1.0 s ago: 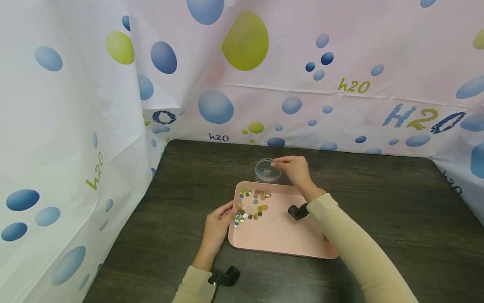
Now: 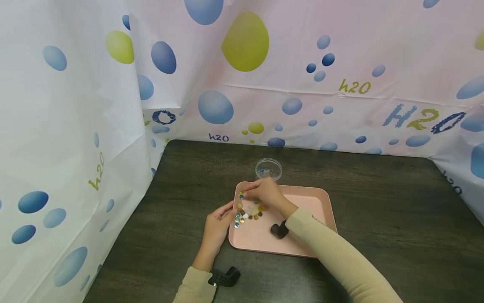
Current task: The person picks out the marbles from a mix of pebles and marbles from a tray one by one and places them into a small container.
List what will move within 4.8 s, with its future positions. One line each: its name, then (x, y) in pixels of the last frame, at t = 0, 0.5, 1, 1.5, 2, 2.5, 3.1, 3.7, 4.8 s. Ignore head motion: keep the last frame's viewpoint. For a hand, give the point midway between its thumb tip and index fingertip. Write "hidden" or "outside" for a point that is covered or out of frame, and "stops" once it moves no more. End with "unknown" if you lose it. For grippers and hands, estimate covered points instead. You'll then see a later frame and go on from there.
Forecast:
light blue marble: (241, 196) (240, 196) (240, 198) (241, 195) (242, 193) (258, 168) (272, 162) (271, 165) hidden
right hand: (242, 193) (241, 196) (240, 197) (238, 200) (242, 192) (260, 167) (274, 161) (271, 164) (256, 181)

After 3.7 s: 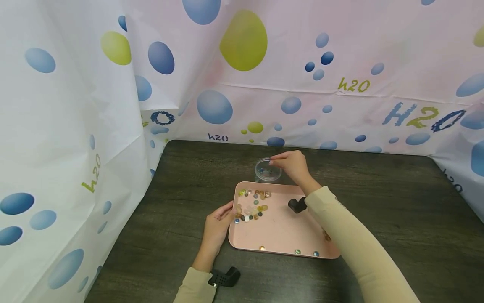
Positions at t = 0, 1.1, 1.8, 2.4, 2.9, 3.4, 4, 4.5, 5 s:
yellow-green marble: (244, 191) (244, 191) (243, 191) (240, 193) (240, 200) (244, 188) (265, 170) (275, 161) (262, 173)
right hand: (270, 161) (255, 177) (241, 192) (239, 194) (239, 201) (245, 187) (268, 168) (278, 160) (275, 164)

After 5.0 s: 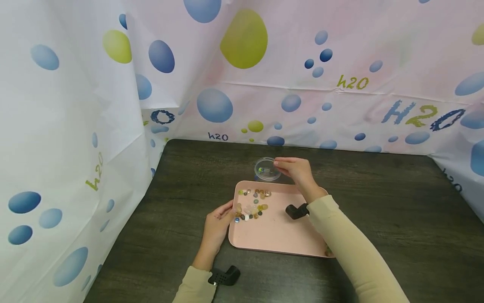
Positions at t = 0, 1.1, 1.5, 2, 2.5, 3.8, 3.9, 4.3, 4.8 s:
yellow marble: (240, 192) (240, 192) (240, 193) (238, 196) (254, 168) (270, 162) (269, 162) (269, 164) hidden
right hand: (274, 160) (242, 191) (240, 192) (237, 195) (257, 167) (270, 160) (269, 161) (269, 161) (258, 169)

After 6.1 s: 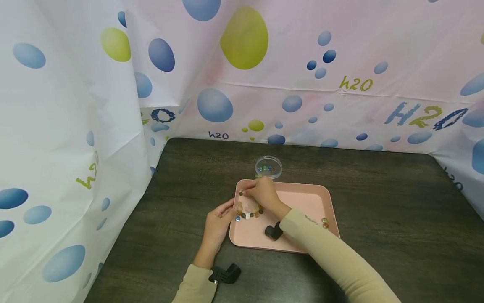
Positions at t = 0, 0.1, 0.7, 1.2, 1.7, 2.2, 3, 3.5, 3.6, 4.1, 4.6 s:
clear shiny marble: (241, 193) (241, 194) (240, 193) (247, 184) (265, 169) (269, 160) (273, 160) (273, 160) (273, 160) hidden hidden
right hand: (242, 191) (241, 191) (238, 191) (249, 181) (268, 168) (271, 157) (273, 160) (272, 159) (272, 159) (266, 173) (257, 186)

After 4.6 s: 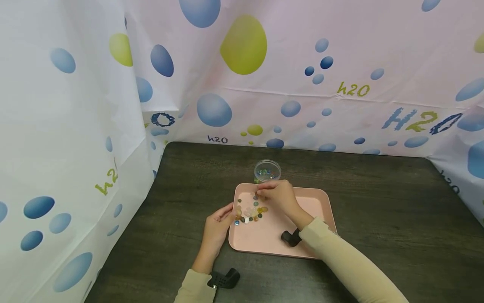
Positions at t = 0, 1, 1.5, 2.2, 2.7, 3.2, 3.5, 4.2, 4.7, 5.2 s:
reddish-brown marble: (256, 193) (255, 194) (248, 194) (241, 195) (251, 178) (271, 164) (272, 166) (270, 168) hidden hidden
right hand: (256, 189) (253, 194) (246, 195) (240, 193) (253, 176) (274, 163) (273, 164) (269, 167) (265, 174) (269, 186)

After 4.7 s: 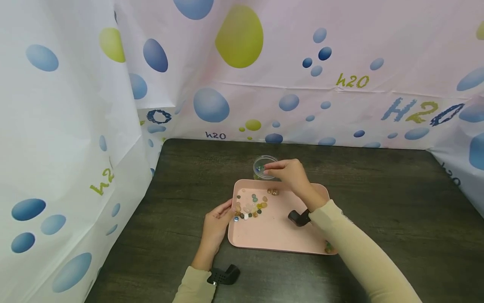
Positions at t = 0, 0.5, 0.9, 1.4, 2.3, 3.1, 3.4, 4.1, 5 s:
amber marble: (269, 190) (269, 190) (269, 190) (269, 191) (253, 191) (270, 165) (271, 163) (268, 163) hidden
right hand: (264, 170) (267, 182) (269, 189) (267, 191) (252, 189) (273, 162) (273, 160) (267, 162) (241, 205)

